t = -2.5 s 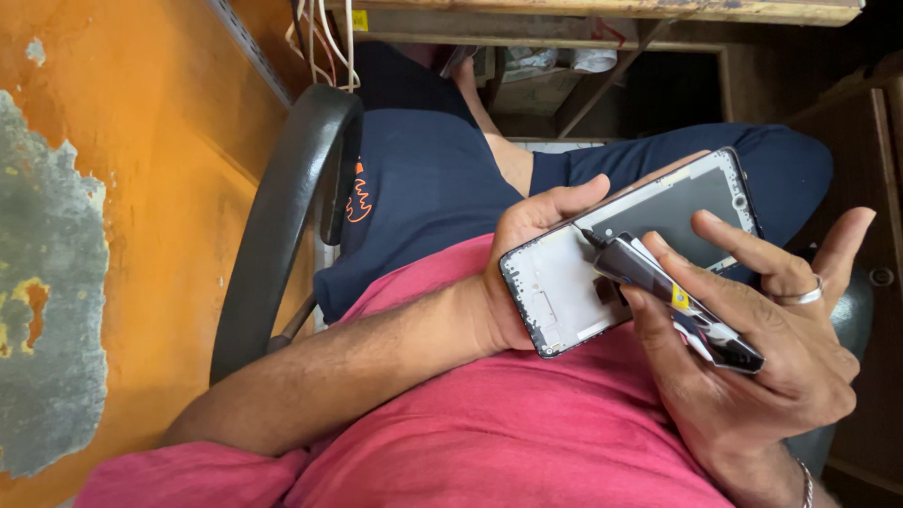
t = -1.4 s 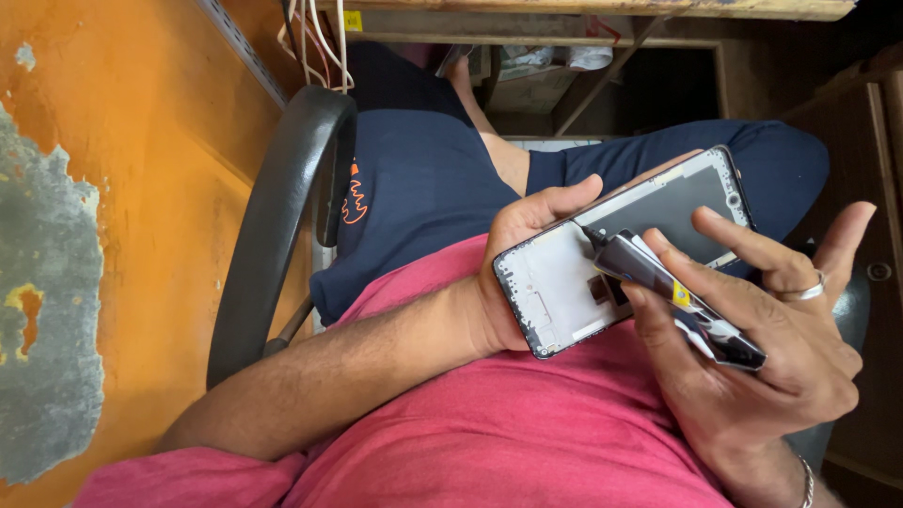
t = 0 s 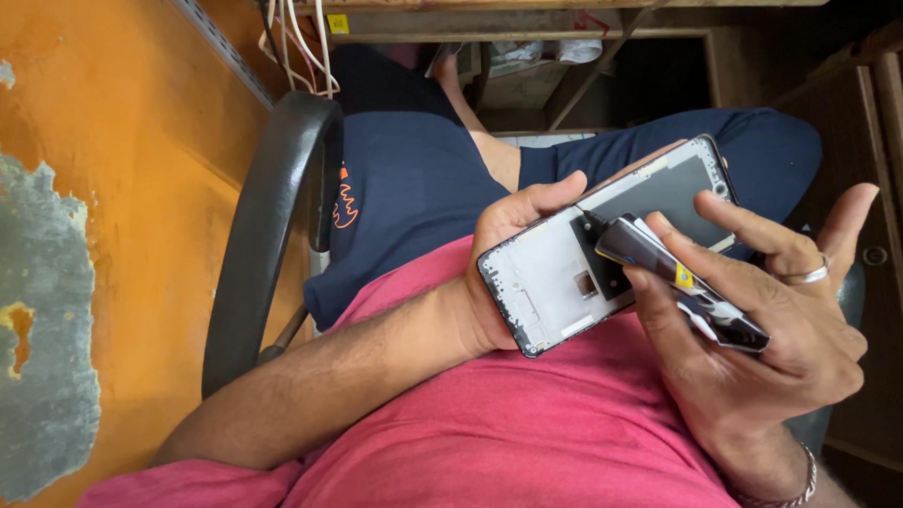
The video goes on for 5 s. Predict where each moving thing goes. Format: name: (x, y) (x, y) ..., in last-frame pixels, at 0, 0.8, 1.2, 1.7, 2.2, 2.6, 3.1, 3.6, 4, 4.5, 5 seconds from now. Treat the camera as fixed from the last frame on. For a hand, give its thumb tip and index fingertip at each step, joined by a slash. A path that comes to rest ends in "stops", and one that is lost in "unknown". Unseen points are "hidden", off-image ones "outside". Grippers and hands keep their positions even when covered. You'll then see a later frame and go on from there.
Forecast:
black and yellow glue tube: (680, 279) (685, 279) (694, 273) (693, 275) (705, 272) (706, 270) (712, 269) (720, 261) (724, 258) (731, 253) (740, 252)
left hand: (576, 180)/(644, 180) (571, 184)/(640, 186) (572, 183)/(642, 188) (569, 186)/(636, 195) (572, 187)/(643, 192) (573, 187)/(644, 192) (572, 186)/(646, 193) (571, 184)/(645, 193) (568, 184)/(640, 200) (568, 177)/(643, 202) (569, 177)/(650, 202)
right hand: (635, 264)/(671, 232) (638, 264)/(677, 226) (650, 256)/(685, 224) (650, 259)/(685, 226) (658, 255)/(696, 225) (660, 253)/(701, 220) (669, 254)/(706, 218) (681, 250)/(709, 226) (683, 244)/(716, 220) (693, 236)/(728, 212) (701, 243)/(734, 211)

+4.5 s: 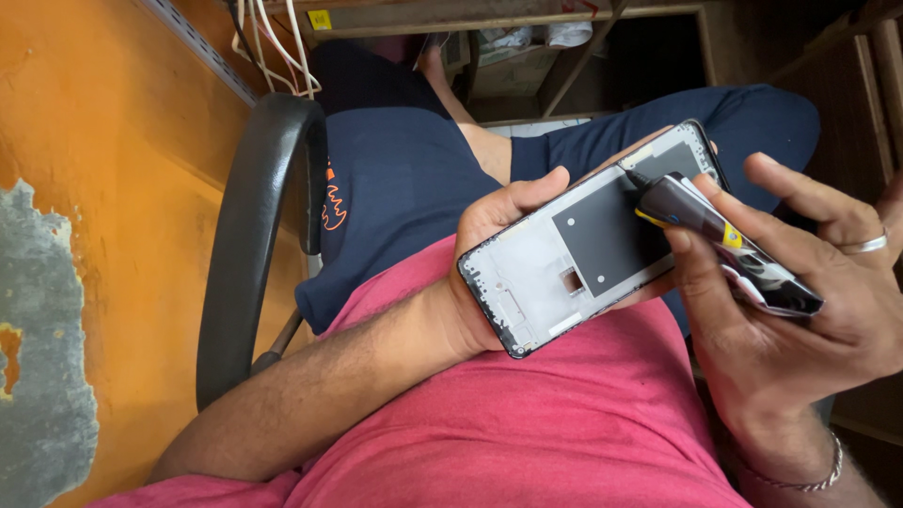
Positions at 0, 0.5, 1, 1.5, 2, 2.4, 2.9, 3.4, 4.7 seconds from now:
black and yellow glue tube: (725, 241) (735, 240) (744, 238) (752, 232) (760, 227) (764, 224) (759, 229) (769, 224) (786, 213)
left hand: (556, 169)/(634, 192) (557, 169)/(641, 191) (559, 172)/(644, 196) (563, 168)/(644, 179) (558, 172)/(654, 187) (558, 173)/(656, 186) (562, 172)/(655, 182) (560, 174)/(661, 183) (562, 173)/(661, 177)
right hand: (685, 226)/(720, 200) (694, 233)/(727, 198) (702, 235)/(734, 195) (709, 238)/(745, 192) (715, 231)/(752, 189) (718, 224)/(753, 184) (711, 219)/(746, 182) (720, 219)/(761, 185) (737, 212)/(783, 176)

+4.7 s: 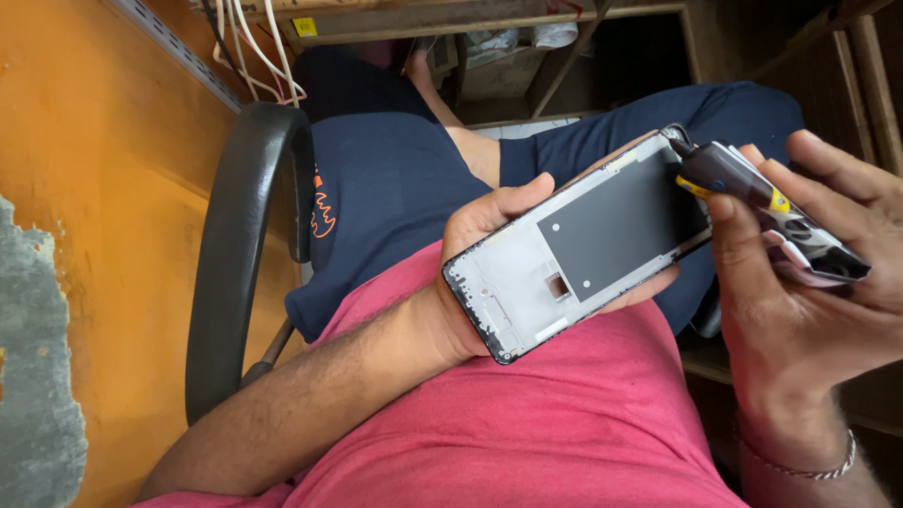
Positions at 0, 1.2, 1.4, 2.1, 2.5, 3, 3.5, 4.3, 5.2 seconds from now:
silver and black phone frame: (584, 243) (582, 246) (582, 245) (579, 245) (580, 231) (676, 45) outside outside (703, 70)
black and yellow glue tube: (770, 210) (787, 204) (785, 204) (769, 206) (844, 116) outside outside outside outside
left hand: (547, 175)/(647, 177) (546, 178)/(649, 175) (547, 177)/(648, 176) (547, 178)/(643, 170) (544, 161)/(641, 133) outside outside outside outside
right hand: (722, 210)/(765, 173) (738, 204)/(789, 177) (738, 202)/(784, 169) (728, 210)/(771, 179) outside outside outside outside outside

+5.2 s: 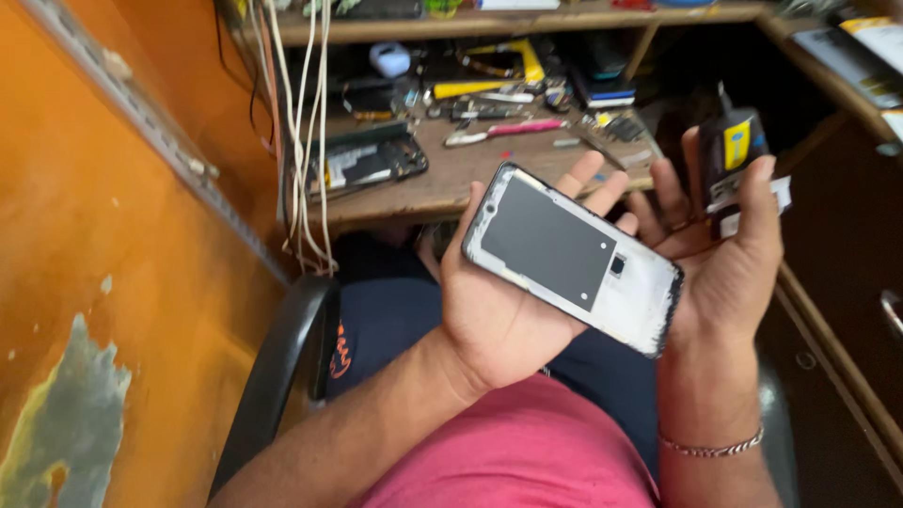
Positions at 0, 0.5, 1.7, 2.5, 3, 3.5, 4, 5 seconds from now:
silver and black phone frame: (576, 258) (567, 326) (586, 354) stops
black and yellow glue tube: (734, 162) hidden (608, 361) stops
left hand: (473, 181)/(596, 163) (468, 250)/(599, 232) (522, 260)/(646, 277) (523, 263)/(644, 281) stops

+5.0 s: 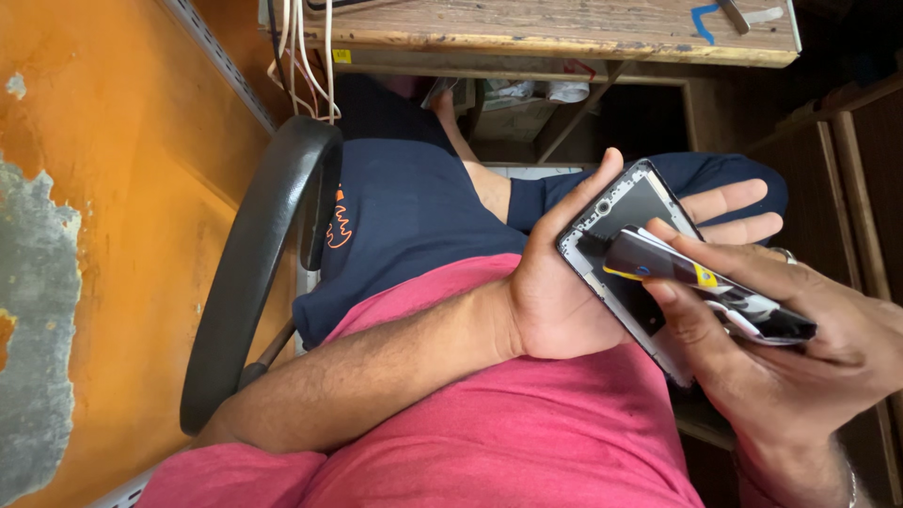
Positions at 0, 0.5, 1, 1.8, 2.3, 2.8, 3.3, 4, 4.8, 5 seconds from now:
black and yellow glue tube: (703, 284) (705, 280) (710, 275) (715, 276) (723, 266) (726, 261) (727, 257) (735, 251) (739, 244) (743, 240)
right hand: (651, 274)/(697, 227) (656, 267)/(700, 223) (662, 259)/(704, 222) (661, 262)/(707, 225) (672, 249)/(716, 215) (678, 248)/(721, 212) (682, 244)/(723, 210) (689, 235)/(729, 209) (696, 229)/(736, 206) (696, 225)/(738, 200)

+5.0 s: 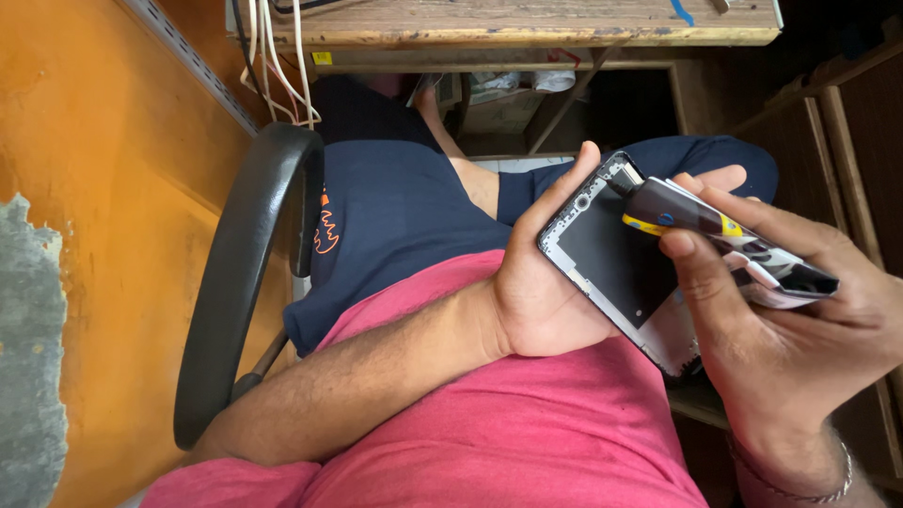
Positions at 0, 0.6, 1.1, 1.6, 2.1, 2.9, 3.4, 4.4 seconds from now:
silver and black phone frame: (636, 261) (637, 260) (641, 259) (609, 207) (452, 127) (421, 123) (424, 135) (467, 178)
black and yellow glue tube: (725, 238) (730, 232) (830, 199) (739, 31) outside outside stops
phone display panel with orange flex cable: hidden hidden hidden hidden outside outside outside (768, 127)
left hand: (578, 135)/(727, 179) (581, 140)/(715, 168) (578, 127)/(727, 170) (525, 75)/(687, 100) (361, 3)/(511, 27) (320, 11)/(469, 21) (334, 34)/(465, 45) (393, 66)/(483, 103)
right hand: (680, 222)/(722, 197) (682, 216)/(725, 194) (816, 240)/(831, 214) outside outside outside outside (811, 118)/(746, 81)

